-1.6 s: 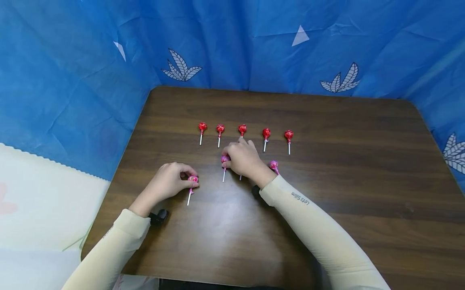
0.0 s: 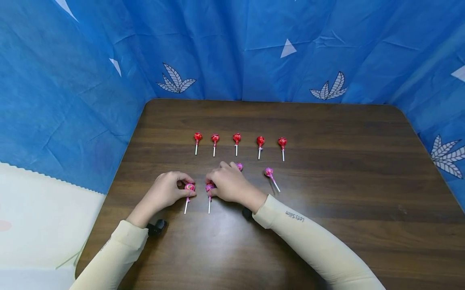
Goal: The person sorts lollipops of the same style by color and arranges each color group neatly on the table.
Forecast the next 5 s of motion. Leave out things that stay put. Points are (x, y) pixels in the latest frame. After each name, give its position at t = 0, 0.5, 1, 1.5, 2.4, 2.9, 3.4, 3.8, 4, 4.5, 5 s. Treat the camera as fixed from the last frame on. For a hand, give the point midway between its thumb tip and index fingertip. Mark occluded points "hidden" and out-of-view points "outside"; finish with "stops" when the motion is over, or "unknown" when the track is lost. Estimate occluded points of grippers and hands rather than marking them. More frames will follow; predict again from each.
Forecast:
pink lollipop: (210, 193) (212, 193) (212, 190) (231, 202) stops
pink lollipop: (240, 168) (240, 168) (240, 168) (240, 168) (259, 184) (261, 185) (261, 185) (262, 184) (263, 182) (275, 177) (274, 198)
left hand: (193, 190) (194, 190) (196, 189) (205, 176) (244, 172) (242, 177) (242, 177) (242, 177) (242, 176) (247, 171) (246, 188)
right hand: (206, 192) (205, 193) (206, 188) (241, 163) (266, 176) (265, 180) stops

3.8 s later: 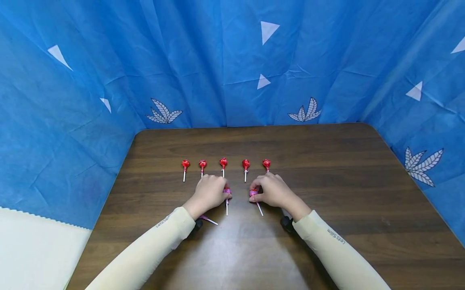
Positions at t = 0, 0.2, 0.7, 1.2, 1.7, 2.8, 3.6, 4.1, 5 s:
pink lollipop: (227, 197) (227, 196) (231, 192) (228, 209) (228, 217) stops
pink lollipop: (255, 197) (255, 197) (255, 197) (256, 197) (255, 197) (252, 196) (250, 211) stops
left hand: (227, 197) (227, 196) (230, 190) (229, 208) (229, 216) (229, 217) (229, 216) (229, 216) (228, 213)
right hand: (250, 200) (250, 199) (250, 199) (250, 199) (250, 199) (248, 196) (247, 211) stops

